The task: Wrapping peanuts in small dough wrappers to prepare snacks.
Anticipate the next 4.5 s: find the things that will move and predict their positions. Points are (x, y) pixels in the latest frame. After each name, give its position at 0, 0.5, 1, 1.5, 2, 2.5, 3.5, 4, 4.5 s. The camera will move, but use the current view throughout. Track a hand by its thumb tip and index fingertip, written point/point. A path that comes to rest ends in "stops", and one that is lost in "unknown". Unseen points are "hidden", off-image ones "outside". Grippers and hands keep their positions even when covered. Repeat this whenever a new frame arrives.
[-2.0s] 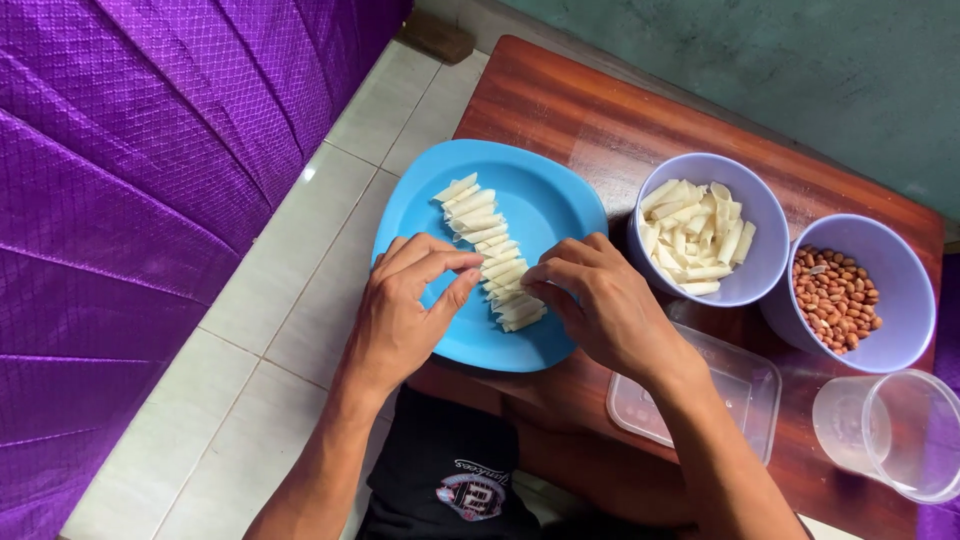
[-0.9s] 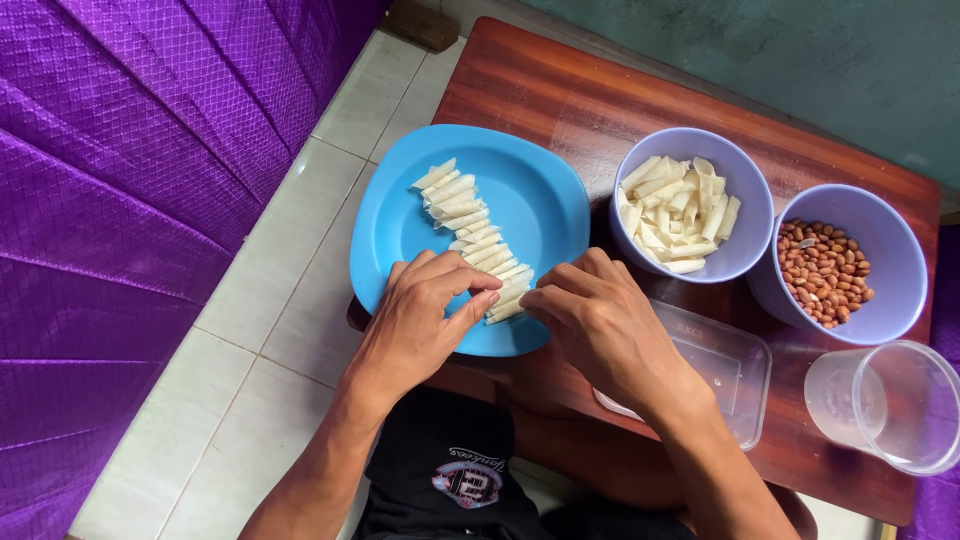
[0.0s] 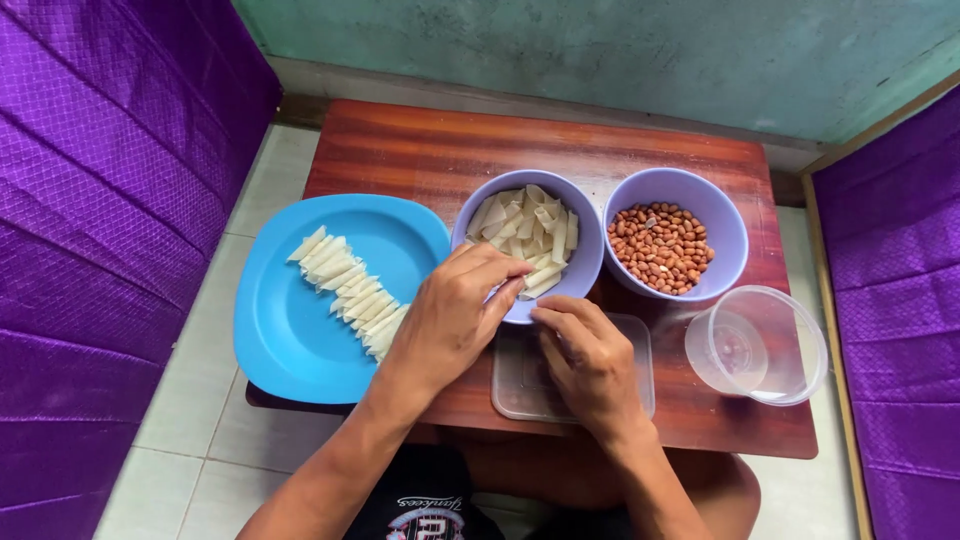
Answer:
white dough wrapper: hidden hidden (565, 274) (606, 336) (602, 334) (601, 347) stops
left hand: (523, 283)/(532, 278) (569, 254)/(546, 250) (561, 293)/(557, 295) (607, 350)/(615, 296) (607, 351)/(611, 326) (599, 340)/(593, 333) (598, 351)/(598, 340) stops
right hand: (543, 325)/(533, 316) (548, 326)/(536, 318) (582, 310)/(558, 286) (602, 355)/(611, 349) (616, 338)/(631, 340) (611, 342)/(623, 331) (609, 348)/(606, 339) (610, 344)/(605, 335) (608, 345)/(604, 328)

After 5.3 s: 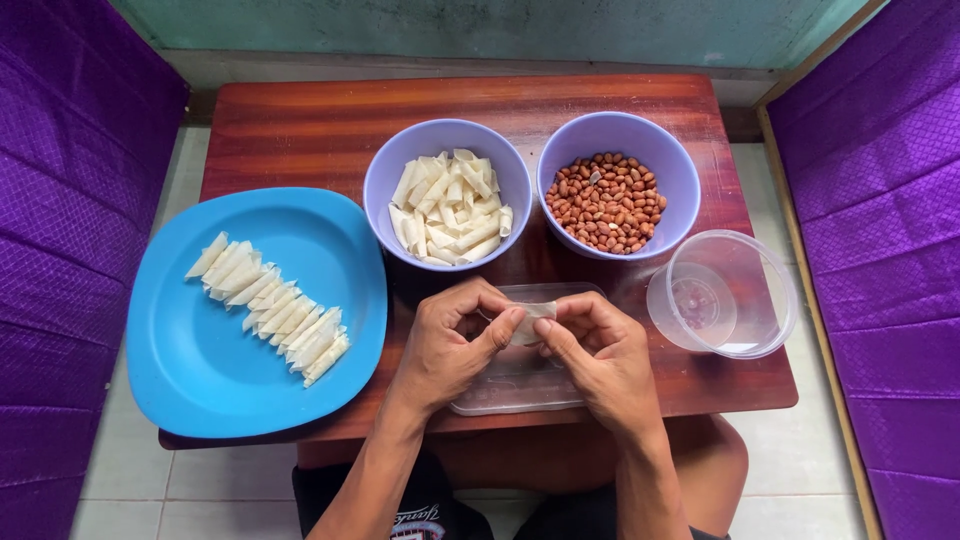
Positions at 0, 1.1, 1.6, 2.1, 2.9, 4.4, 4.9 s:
white dough wrapper: (531, 320) (529, 313) (529, 312) (533, 315) (540, 314) (523, 338) (523, 338)
left hand: (524, 315)/(522, 317) (525, 317)/(530, 299) (516, 303)/(534, 295) (521, 312)/(531, 306) (527, 323)/(530, 328) (380, 248)/(417, 283) (494, 275)/(481, 238)
right hand: (541, 325)/(542, 315) (546, 320)/(549, 298) (535, 325)/(536, 304) (531, 327)/(535, 307) (572, 314)/(547, 306) (490, 227)/(493, 210) (494, 273)/(509, 236)

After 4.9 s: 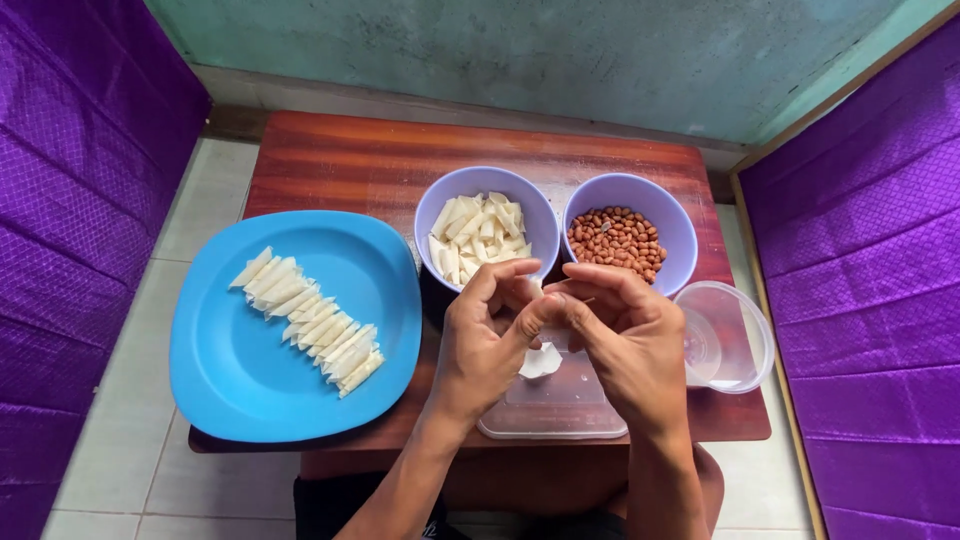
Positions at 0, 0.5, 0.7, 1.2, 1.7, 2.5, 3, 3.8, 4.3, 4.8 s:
white dough wrapper: (540, 360) (540, 360) (540, 360) (538, 351) (505, 244) stops
white dough wrapper: (534, 282) (570, 333) (568, 333) (511, 304) (518, 315) (554, 349) (554, 357) (558, 341) (555, 331) (553, 339)
left hand: (559, 302)/(542, 269) (592, 346)/(582, 335) (575, 346)/(572, 332) (519, 309)/(517, 299) (528, 332)/(523, 320) (580, 336)/(592, 324) (582, 341)/(597, 328) (569, 352)/(577, 339) (564, 351)/(572, 341) (562, 343)/(570, 336)
right hand: (554, 300)/(566, 270) (601, 329)/(616, 303) (612, 333)/(626, 307) (568, 368)/(561, 362) (523, 341)/(530, 300) (587, 364)/(590, 328) (591, 353)/(589, 343) (593, 359)/(588, 341) (589, 355)/(584, 344) (583, 353)/(577, 342)

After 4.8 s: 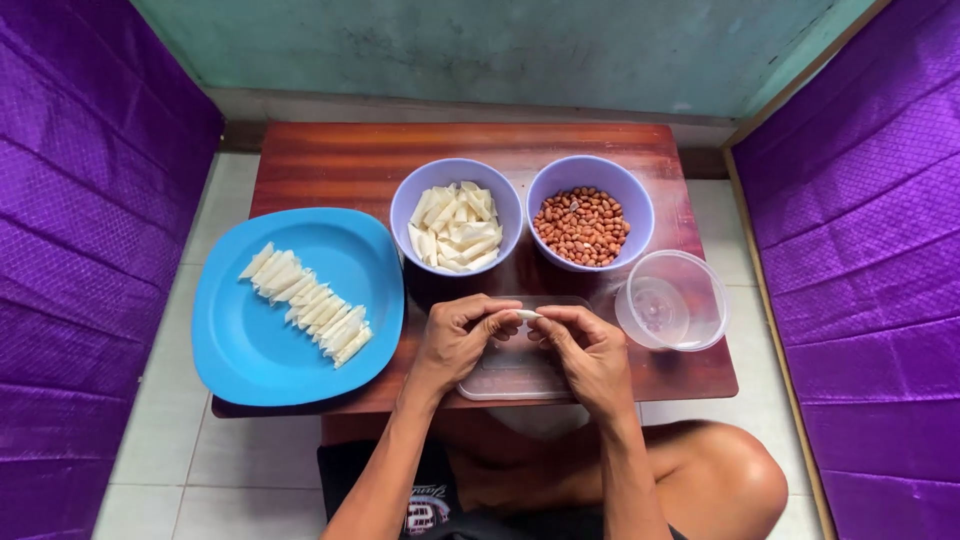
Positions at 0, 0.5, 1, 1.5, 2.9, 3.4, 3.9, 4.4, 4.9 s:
white dough wrapper: (526, 315) (528, 308) (527, 318) (523, 334) (523, 334) (523, 334) (523, 334) (523, 334) (522, 322)
left hand: (516, 312)/(524, 306) (529, 301)/(533, 293) (518, 305)/(524, 298) (512, 327)/(514, 313) (572, 192)/(573, 184) (567, 185)/(572, 178) (566, 183)/(569, 178) (537, 290)/(544, 285) (522, 331)/(520, 331)
right hand: (539, 320)/(534, 312) (552, 305)/(547, 297) (549, 306)/(551, 280) (555, 302)/(555, 281) (597, 218)/(593, 216) (612, 199)/(608, 209) (609, 190)/(604, 194) (568, 318)/(555, 312) (530, 328)/(526, 327)

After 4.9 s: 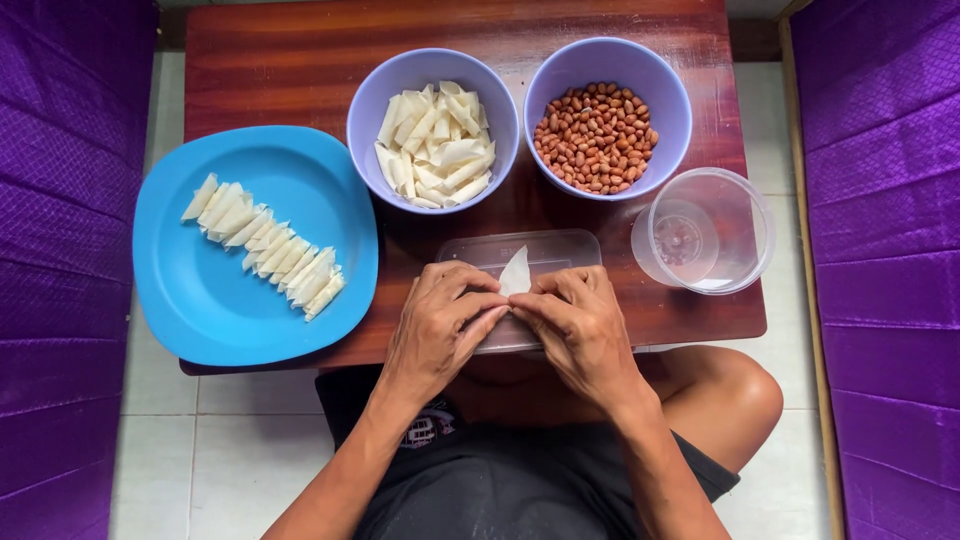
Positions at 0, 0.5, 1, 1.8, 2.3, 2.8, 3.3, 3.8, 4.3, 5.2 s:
white dough wrapper: (514, 278) (513, 276) (509, 275) (502, 275) (504, 275) (504, 273) (504, 273) (505, 272) (503, 272) (522, 300)
left hand: (505, 308)/(504, 306) (504, 302)/(505, 291) (509, 296)/(504, 295) (501, 303)/(503, 286) (500, 297)/(497, 295) (499, 296)/(496, 294) (499, 295)/(496, 293) (497, 292)/(494, 288) (496, 290)/(493, 286) (511, 299)/(524, 274)
right hand: (515, 304)/(511, 302) (519, 295)/(514, 291) (518, 293)/(514, 288) (515, 292)/(508, 286) (505, 290)/(505, 288) (505, 294)/(505, 292) (508, 288)/(506, 286) (506, 283)/(504, 283) (504, 281)/(502, 281) (532, 287)/(517, 304)

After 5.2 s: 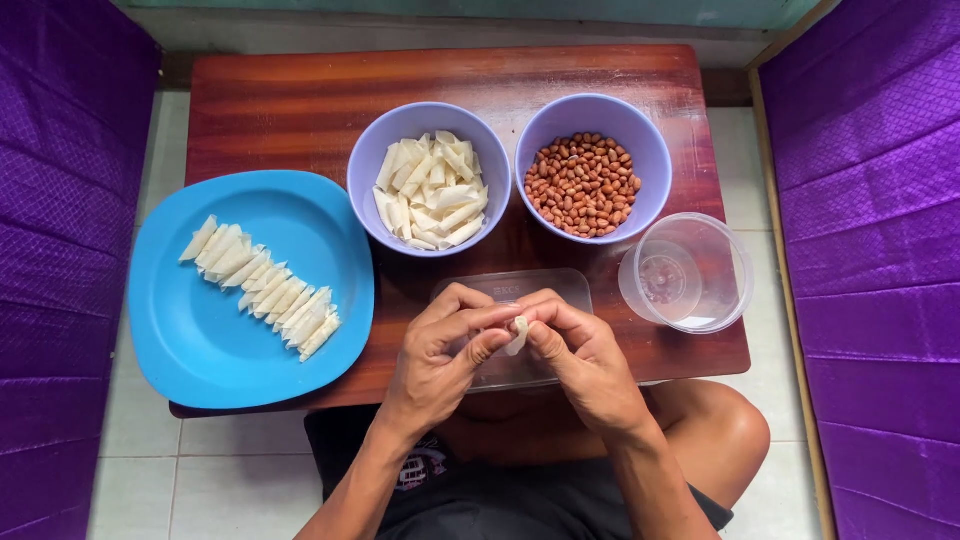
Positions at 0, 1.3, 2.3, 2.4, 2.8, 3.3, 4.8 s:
white dough wrapper: (518, 333) (533, 308) (521, 316) (518, 319) (518, 343) hidden (153, 280)
left hand: (510, 334)/(521, 310) (531, 323)/(532, 318) (532, 330)/(522, 327) (534, 335)/(518, 332) (527, 358)/(504, 336) (501, 359)/(508, 336) (85, 280)/(98, 258)
right hand: (529, 322)/(515, 339) (553, 326)/(532, 313) (538, 330)/(528, 322) (537, 332)/(524, 327) (530, 352)/(513, 349) (512, 352)/(500, 341) (167, 258)/(161, 262)

